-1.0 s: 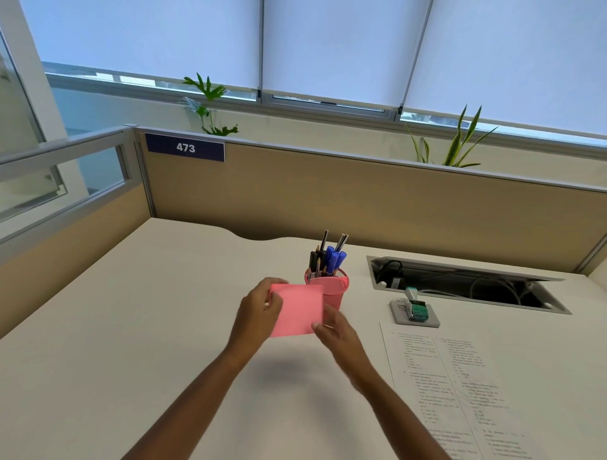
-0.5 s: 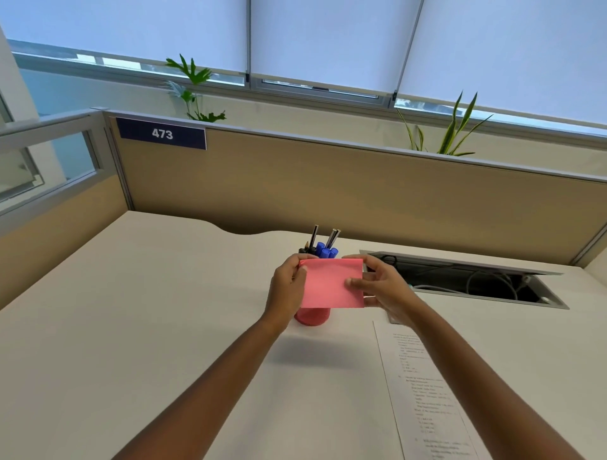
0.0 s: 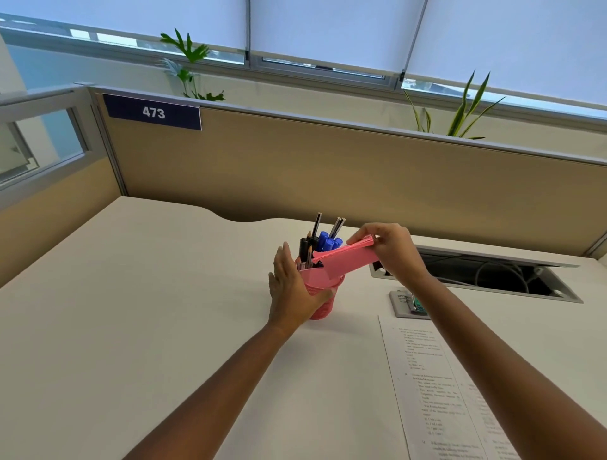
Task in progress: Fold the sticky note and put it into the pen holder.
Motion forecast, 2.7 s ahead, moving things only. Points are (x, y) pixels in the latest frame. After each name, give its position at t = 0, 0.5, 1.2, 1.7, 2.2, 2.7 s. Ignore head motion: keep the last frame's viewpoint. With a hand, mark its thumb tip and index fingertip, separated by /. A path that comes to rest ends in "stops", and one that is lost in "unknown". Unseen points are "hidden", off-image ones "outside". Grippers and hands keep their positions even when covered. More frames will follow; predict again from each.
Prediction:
pink sticky note: (345, 259) (333, 266) (313, 268) (316, 271) (315, 276) (321, 275)
left hand: (335, 287)/(287, 242) (340, 282)/(289, 246) (336, 286)/(298, 248) (332, 283)/(297, 252) (323, 280)/(297, 253) (331, 287)/(295, 252)
right hand: (370, 245)/(348, 244) (350, 248)/(332, 253) (329, 286)/(311, 245) (317, 273)/(320, 246) (314, 282)/(316, 275) (322, 307)/(324, 274)

